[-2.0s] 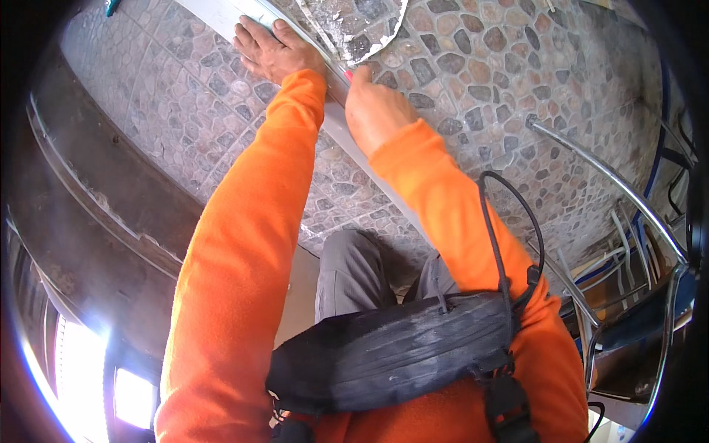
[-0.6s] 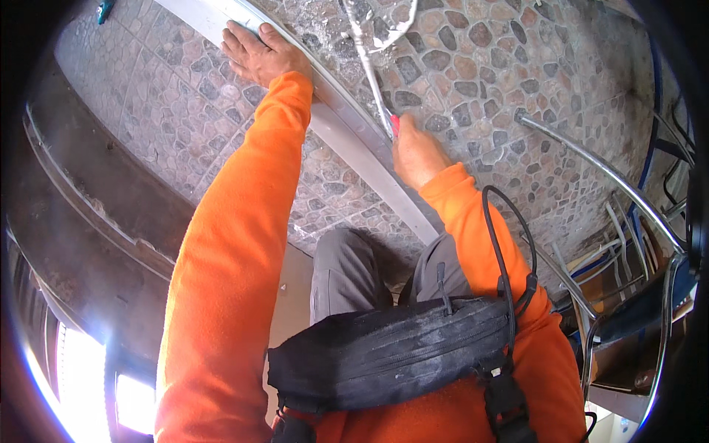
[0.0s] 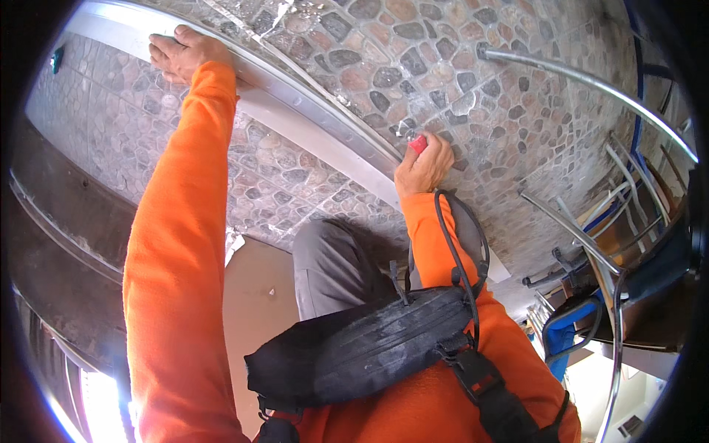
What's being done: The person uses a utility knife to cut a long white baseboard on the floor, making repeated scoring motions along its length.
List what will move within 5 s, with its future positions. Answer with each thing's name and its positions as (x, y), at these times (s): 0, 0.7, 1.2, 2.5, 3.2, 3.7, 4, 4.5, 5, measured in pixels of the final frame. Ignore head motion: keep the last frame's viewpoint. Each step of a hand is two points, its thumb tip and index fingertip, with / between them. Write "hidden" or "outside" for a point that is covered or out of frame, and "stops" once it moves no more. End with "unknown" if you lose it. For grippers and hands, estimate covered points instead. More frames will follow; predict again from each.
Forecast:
red utility knife: (417, 144) (400, 132) (402, 130) (356, 125) (381, 134) (432, 189) (371, 130) (395, 152) (332, 103)
left hand: (179, 27)/(152, 38) (337, 141)/(275, 90) (342, 140)/(277, 85) (350, 136)/(292, 96) (362, 150)/(299, 96) (366, 154)/(296, 97) (361, 146)/(294, 97) (370, 153)/(301, 101) (345, 134)/(304, 95)
right hand: (413, 144)/(422, 133) (400, 138)/(413, 129) (401, 139)/(412, 131) (368, 139)/(370, 128) (389, 149)/(390, 137) (439, 205)/(439, 192) (386, 145)/(386, 137) (405, 164)/(406, 154) (344, 115)/(349, 105)

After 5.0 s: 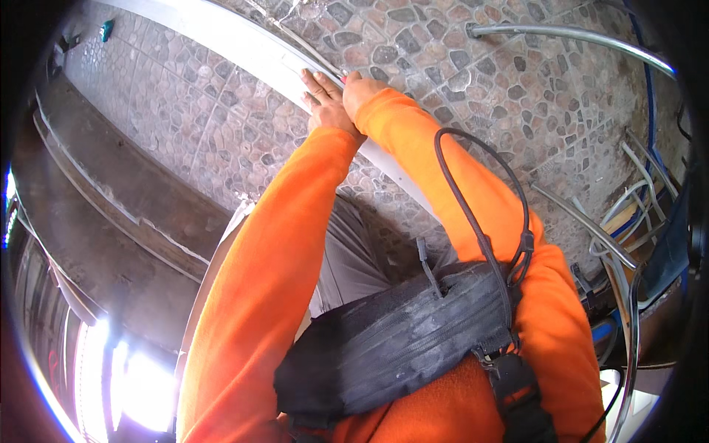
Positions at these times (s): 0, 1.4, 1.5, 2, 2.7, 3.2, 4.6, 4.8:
red utility knife: (345, 80) (400, 128) (419, 144) (355, 78) (395, 120) (346, 69) (410, 139) (433, 164)
left hand: (357, 110)/(321, 72) (375, 130)/(315, 75) (377, 129)/(318, 75) (369, 112)/(340, 67) (374, 130)/(314, 77) (368, 114)/(323, 72) (375, 130)/(317, 72) (376, 130)/(316, 71)
right hand: (353, 89)/(360, 83) (409, 144)/(414, 133) (425, 154)/(432, 146) (363, 93)/(371, 85) (399, 133)/(406, 123) (354, 85)/(363, 76) (417, 149)/(420, 140) (443, 178)/(445, 170)

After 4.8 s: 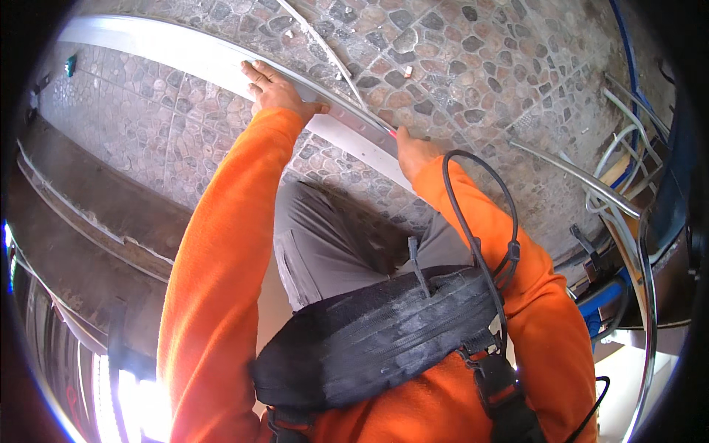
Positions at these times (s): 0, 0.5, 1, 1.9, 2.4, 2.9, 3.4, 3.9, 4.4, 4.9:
red utility knife: (394, 134) (358, 110) (340, 98) (412, 156) (420, 150) (422, 139) (413, 127) (424, 166) (461, 202) (484, 226)
long metal channel straightedge: (304, 90) (304, 90) (304, 90) (304, 90) (304, 90) (304, 90) (304, 90) (370, 140) (434, 157) (421, 163)
left hand: (325, 108)/(254, 62) (324, 108)/(250, 64) (322, 110)/(252, 66) (317, 105)/(249, 65) (332, 112)/(268, 64) (334, 108)/(268, 58) (325, 94)/(261, 56) (294, 195)/(272, 183) (335, 114)/(308, 102) (346, 97)/(325, 104)
right hand: (407, 147)/(409, 139) (374, 125)/(374, 115) (354, 112)/(359, 104) (405, 168)/(414, 146) (412, 167)/(422, 142) (417, 158)/(424, 134) (408, 150)/(415, 122) (426, 180)/(435, 161) (498, 227)/(507, 220) (486, 230)/(493, 220)

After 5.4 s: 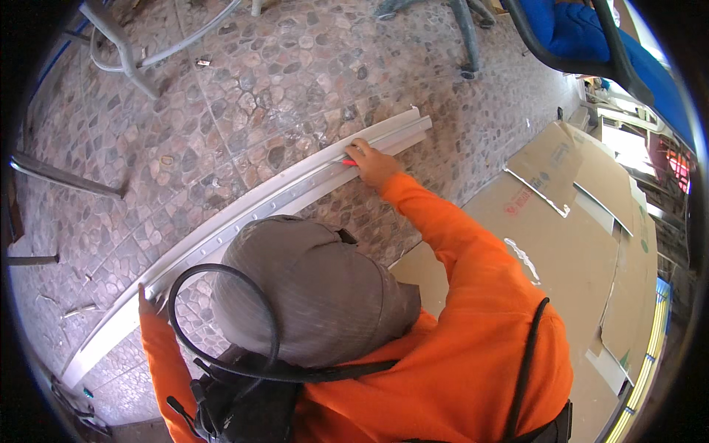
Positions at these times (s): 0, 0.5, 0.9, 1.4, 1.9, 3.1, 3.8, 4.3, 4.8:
red utility knife: (350, 163) (347, 152) (352, 151) (351, 152) (358, 148) (372, 139) (385, 137) (309, 139) (308, 139)
long metal channel straightedge: (227, 231) (230, 226) (234, 225) (232, 227) (239, 223) (209, 239) (228, 219) (239, 225) (231, 237)
left hand: (140, 285)/(154, 293) (130, 293)/(145, 300) (134, 296)/(148, 301) (129, 294)/(145, 303) (131, 285)/(144, 293) (135, 287)/(146, 298) (135, 284)/(125, 311) (160, 274)/(126, 297) (164, 282)/(131, 300)
right hand: (359, 164)/(350, 150) (357, 157)/(346, 142) (358, 160)/(348, 142) (356, 161)/(346, 143) (362, 156)/(353, 139) (372, 146)/(362, 129) (380, 143)/(368, 129) (312, 142)/(308, 127) (309, 142)/(312, 130)

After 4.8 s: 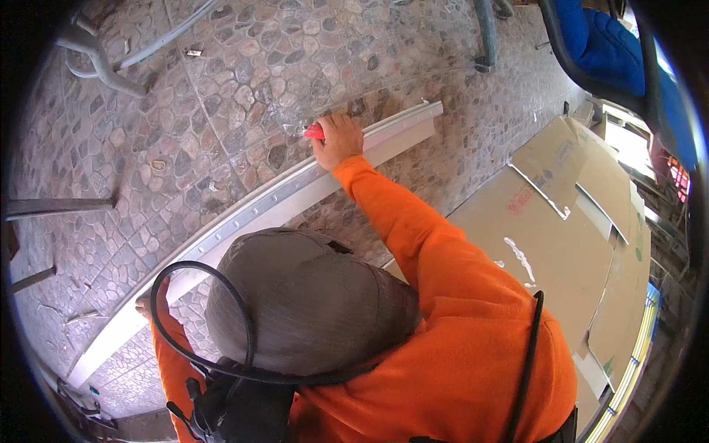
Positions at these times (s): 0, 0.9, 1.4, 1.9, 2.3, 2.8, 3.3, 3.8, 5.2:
red utility knife: (315, 133) (318, 137) (331, 122) (213, 129) (127, 288) (121, 303) (118, 305) (157, 294) (119, 305)
long metal channel straightedge: (244, 215) (244, 215) (244, 215) (244, 215) (244, 215) (244, 215) (244, 215) (183, 247) (142, 319)
left hand: (165, 280)/(133, 299) (178, 287)/(153, 295) (155, 286)/(141, 300) (128, 315)/(130, 321) (127, 311)/(127, 319) (127, 309)/(126, 318) (125, 309)/(126, 317) (125, 316)/(125, 323) (123, 306)/(118, 316)
right hand: (316, 137)/(319, 123) (314, 139)/(317, 128) (328, 127)/(329, 115) (216, 139)/(211, 127) (136, 289)/(129, 281) (129, 304)/(123, 294) (127, 307)/(120, 294) (159, 284)/(146, 282) (123, 308)/(119, 295)

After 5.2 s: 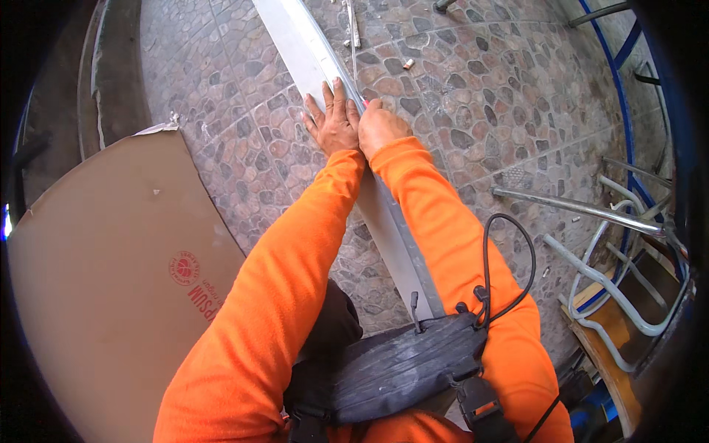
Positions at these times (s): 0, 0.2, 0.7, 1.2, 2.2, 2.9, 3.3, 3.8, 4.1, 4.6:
red utility knife: (366, 104) (365, 103) (375, 125) (361, 107) (362, 111) (427, 196) (394, 167) (408, 157) (347, 80) (394, 169)
right hand: (363, 114)/(378, 112) (357, 108)/(375, 112) (381, 140)/(387, 138) (352, 108)/(370, 117) (361, 117)/(375, 120) (434, 216)/(438, 209) (402, 181)/(405, 179) (413, 180)/(418, 172) (352, 99)/(367, 90) (399, 173)/(405, 170)

